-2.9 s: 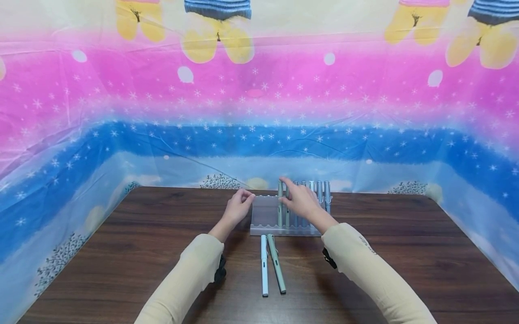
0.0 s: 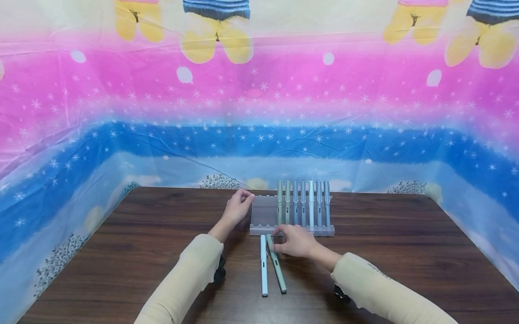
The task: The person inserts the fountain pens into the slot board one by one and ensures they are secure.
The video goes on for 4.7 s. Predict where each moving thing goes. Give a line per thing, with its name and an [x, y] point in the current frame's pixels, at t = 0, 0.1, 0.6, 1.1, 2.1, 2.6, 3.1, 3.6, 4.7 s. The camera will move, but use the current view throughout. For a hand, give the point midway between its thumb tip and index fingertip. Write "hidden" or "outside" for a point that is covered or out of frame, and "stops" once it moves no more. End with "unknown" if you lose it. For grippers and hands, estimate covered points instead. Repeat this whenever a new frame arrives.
green fountain pen: [277, 264] [277, 264] [288, 265] [298, 268] [300, 272] [300, 271] [297, 260] [289, 239] [277, 204]
right hand: [267, 237] [267, 237] [273, 238] [278, 238] [277, 246] [278, 244] [277, 231] [274, 210] [270, 179]

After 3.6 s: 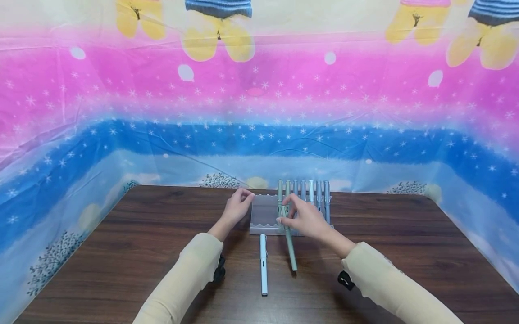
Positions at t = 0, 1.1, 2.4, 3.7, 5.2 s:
green fountain pen: [289, 238] [277, 203] [273, 205] stops
right hand: [274, 210] [270, 179] [264, 185] [266, 184] [269, 203]

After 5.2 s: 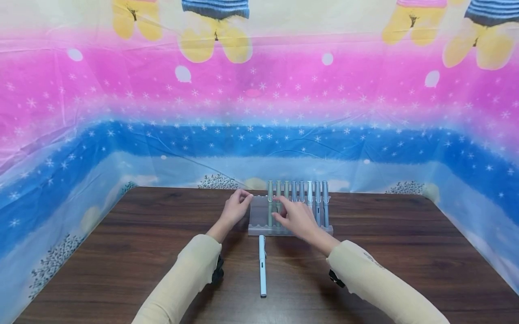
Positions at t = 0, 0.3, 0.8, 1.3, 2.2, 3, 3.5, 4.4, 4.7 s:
light blue fountain pen: [263, 266] [263, 266] [263, 266] [262, 266] [286, 270] [287, 272] [289, 267] [280, 238] [275, 226]
right hand: [267, 204] [268, 219] [262, 232] [257, 237] [271, 238] [269, 243] [269, 238] [265, 209] [263, 198]

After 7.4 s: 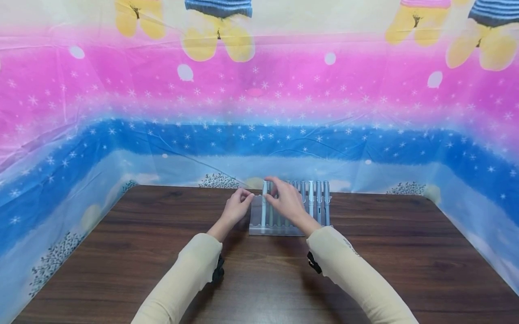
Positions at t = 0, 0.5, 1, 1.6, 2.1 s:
right hand: [259, 185] [258, 185] [258, 185] [259, 184] [269, 182]

